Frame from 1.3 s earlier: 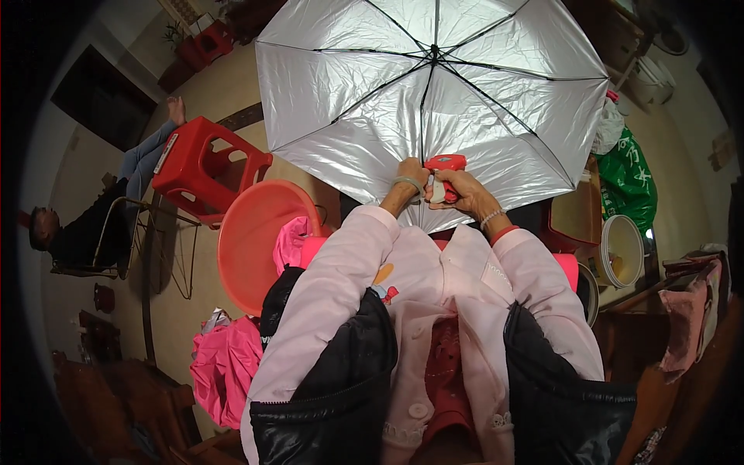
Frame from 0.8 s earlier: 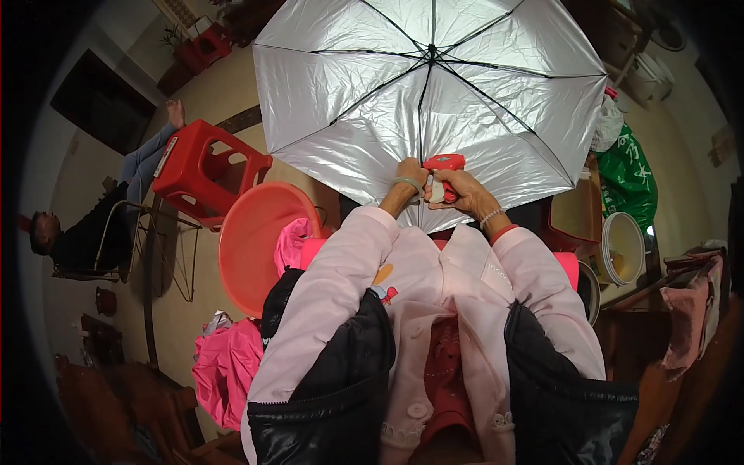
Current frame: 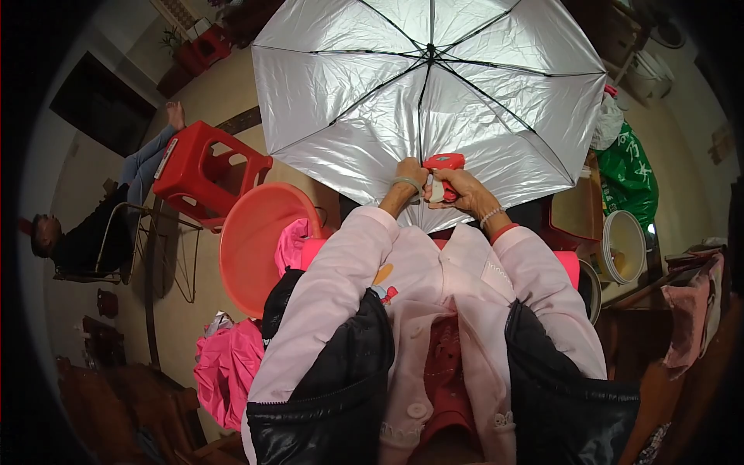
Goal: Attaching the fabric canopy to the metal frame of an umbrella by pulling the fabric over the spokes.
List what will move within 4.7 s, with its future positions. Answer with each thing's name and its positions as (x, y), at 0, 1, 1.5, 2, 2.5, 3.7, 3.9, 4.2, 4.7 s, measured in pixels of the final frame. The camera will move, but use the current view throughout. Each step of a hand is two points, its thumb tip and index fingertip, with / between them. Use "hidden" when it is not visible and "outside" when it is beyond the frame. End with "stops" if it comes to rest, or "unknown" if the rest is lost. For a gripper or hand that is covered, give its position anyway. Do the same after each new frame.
open silver-lined umbrella: (430, 67) (429, 67) (429, 67) (430, 66) (430, 66) (431, 70) (431, 76) (423, 99) (421, 102)

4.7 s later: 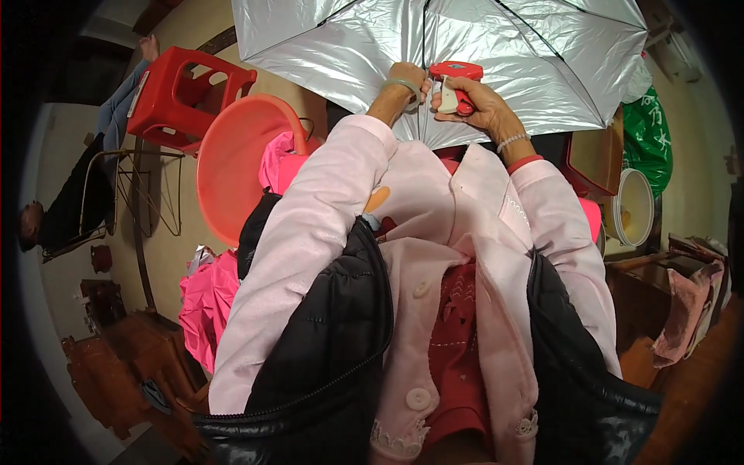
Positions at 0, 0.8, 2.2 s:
open silver-lined umbrella: (432, 6) outside outside
red and white tagging gun: (456, 81) (458, 80) (500, 62)
left hand: (426, 77)/(427, 84) (430, 75)/(432, 83) (451, 65)/(434, 55)
right hand: (448, 80)/(438, 85) (447, 83)/(442, 87) (488, 62)/(483, 60)

